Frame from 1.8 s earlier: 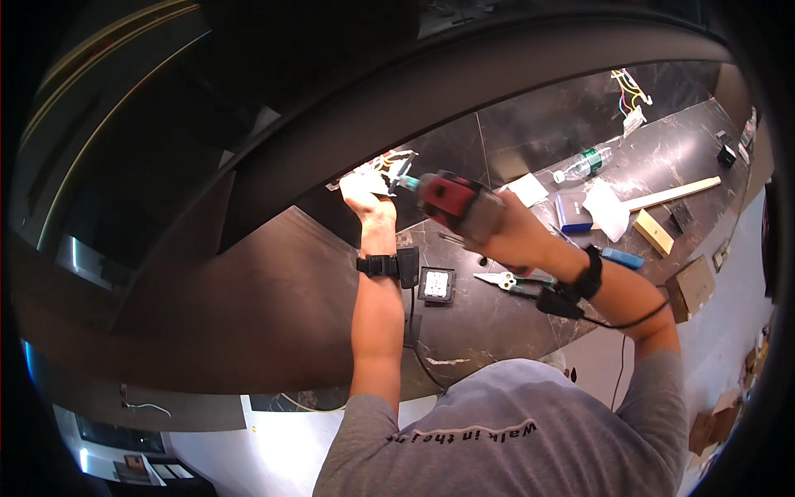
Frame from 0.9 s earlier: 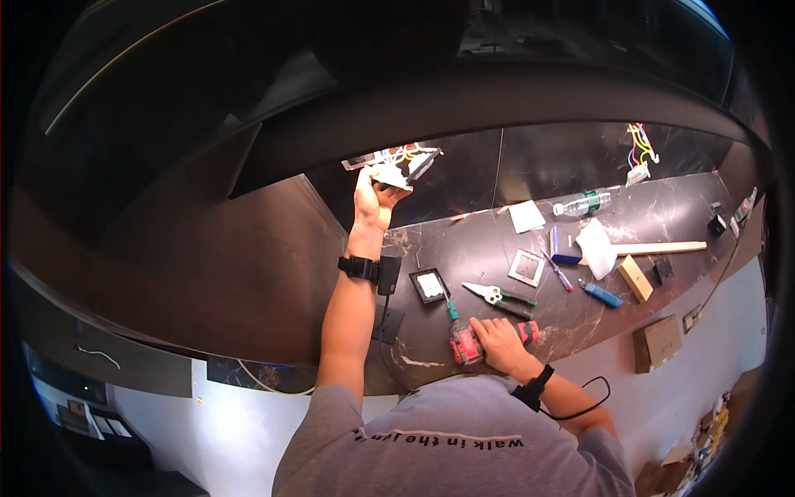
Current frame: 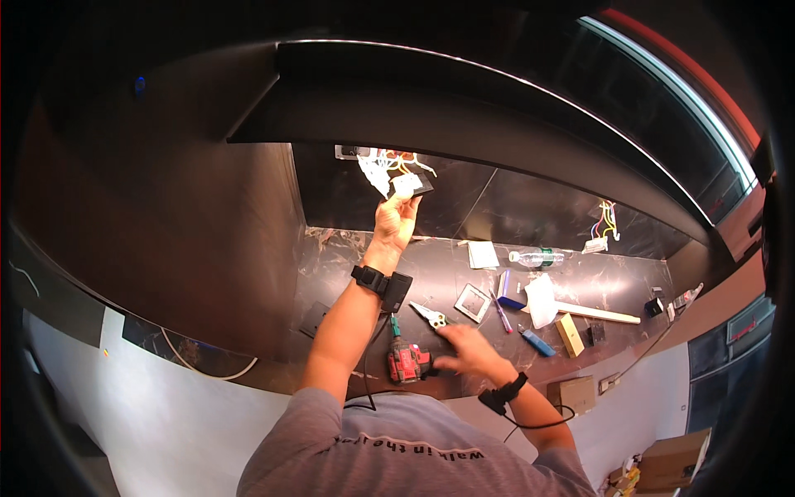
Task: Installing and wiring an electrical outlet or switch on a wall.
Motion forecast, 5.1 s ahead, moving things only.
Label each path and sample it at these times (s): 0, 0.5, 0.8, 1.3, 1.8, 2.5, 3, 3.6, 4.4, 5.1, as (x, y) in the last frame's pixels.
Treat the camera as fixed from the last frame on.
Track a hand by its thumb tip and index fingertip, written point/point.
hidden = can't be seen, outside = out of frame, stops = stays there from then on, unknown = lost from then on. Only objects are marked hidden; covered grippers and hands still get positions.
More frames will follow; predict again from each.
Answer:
red and black cordless drill: (414, 363) (429, 361) (532, 289) (476, 220) (457, 201) (453, 341) (410, 355) stops
green and black handled pliers: (439, 321) (439, 321) (439, 321) (439, 321) (439, 321) (439, 321) (439, 321) (437, 321) (459, 259) (441, 184)
black square switch module with white back: (412, 185) (413, 186) (414, 186) (412, 187) (410, 186) (366, 242) (343, 272) stops
left hand: (405, 189)/(403, 178) (405, 193)/(406, 180) (409, 192)/(407, 176) (411, 191)/(407, 175) (415, 193)/(405, 173) (385, 254)/(351, 233) (365, 223)/(338, 207) (354, 153)/(373, 162) (336, 148)/(371, 166) (337, 150)/(374, 168)
right hand: (439, 364)/(442, 329) (435, 376)/(438, 343) (509, 317)/(513, 288) (468, 247)/(475, 220) (454, 222)/(458, 195) (446, 362)/(452, 329) (418, 360)/(411, 337) (432, 339)/(445, 314) (477, 277)/(473, 268) (462, 200)/(457, 198)

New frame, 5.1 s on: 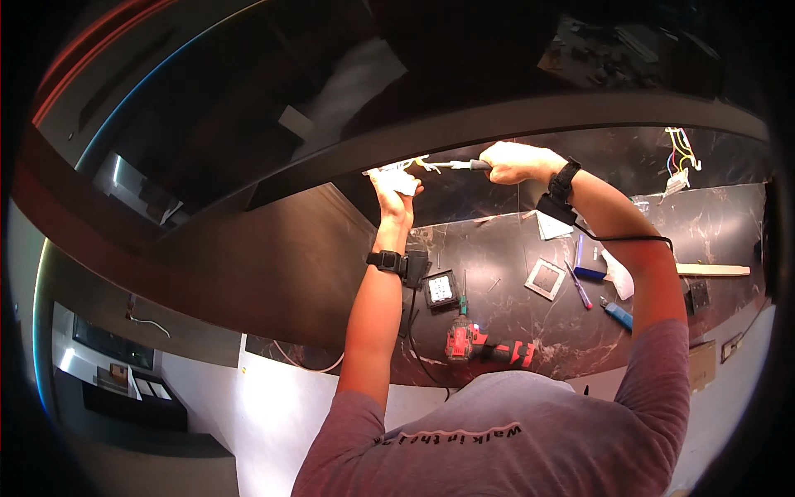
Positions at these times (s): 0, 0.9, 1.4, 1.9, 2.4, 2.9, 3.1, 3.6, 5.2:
green and black handled pliers: (472, 164) (453, 198) (446, 194) (440, 190) (429, 197) (431, 198) (442, 195) (435, 191) (472, 177)
left hand: (362, 169)/(403, 171) (362, 160)/(410, 158) (356, 158)/(394, 152) (359, 161)/(392, 151) (360, 161)/(390, 150) (360, 161)/(390, 151) (360, 161)/(394, 153) (361, 161)/(394, 150) (354, 168)/(391, 164)
right hand: (498, 173)/(496, 172) (461, 216)/(461, 214) (458, 213)/(457, 218) (447, 210)/(446, 217) (430, 215)/(427, 219) (430, 221)/(431, 226) (444, 219)/(445, 225) (430, 213)/(432, 220) (486, 200)/(487, 204)

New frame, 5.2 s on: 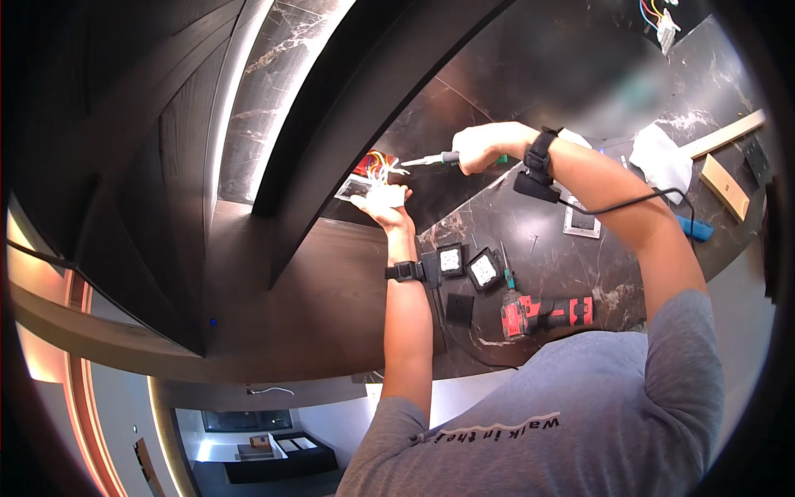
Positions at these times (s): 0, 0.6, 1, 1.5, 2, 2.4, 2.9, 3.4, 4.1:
green and black handled pliers: (443, 158) (437, 159) (440, 172) (422, 200) (421, 209) (433, 198) (439, 168) (435, 163) (431, 186)
right hand: (475, 169)/(481, 171) (466, 174)/(463, 178) (460, 191)/(465, 193) (431, 222)/(433, 226) (431, 231)/(434, 235) (440, 222)/(443, 225) (467, 177)/(470, 175) (462, 176)/(471, 175) (447, 206)/(452, 211)

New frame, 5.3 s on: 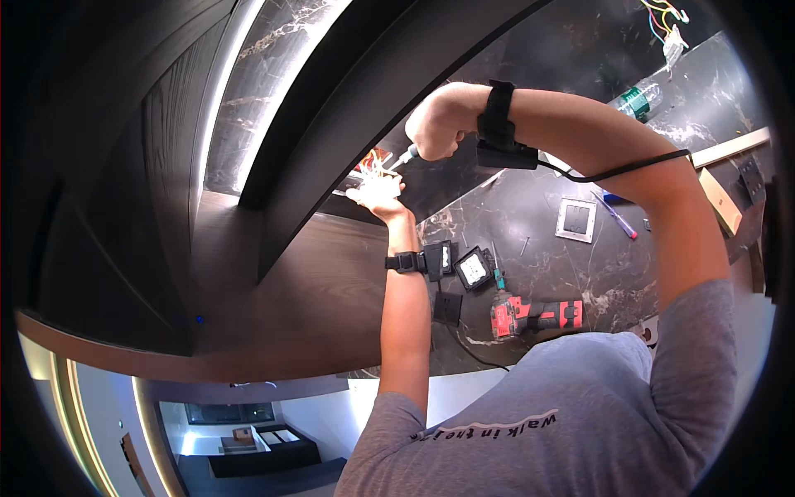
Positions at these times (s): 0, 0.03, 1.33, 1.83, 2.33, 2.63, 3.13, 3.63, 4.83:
green and black handled pliers: (411, 153) (411, 153) (429, 159) (431, 185) (434, 192) (433, 182) (425, 188) (422, 186) (424, 177)
left hand: (345, 193)/(372, 167) (344, 194)/(372, 167) (356, 175)/(363, 160) (358, 174)/(370, 158) (372, 174)/(372, 171) (354, 183)/(371, 170) (365, 180)/(363, 171) (352, 185)/(372, 180) (350, 184)/(368, 163)
right hand: (450, 145)/(456, 147) (452, 146)/(457, 147) (446, 169)/(456, 175) (444, 212)/(443, 213) (446, 210)/(445, 211) (448, 196)/(447, 195) (443, 198)/(438, 197) (440, 199)/(437, 200) (449, 187)/(453, 186)

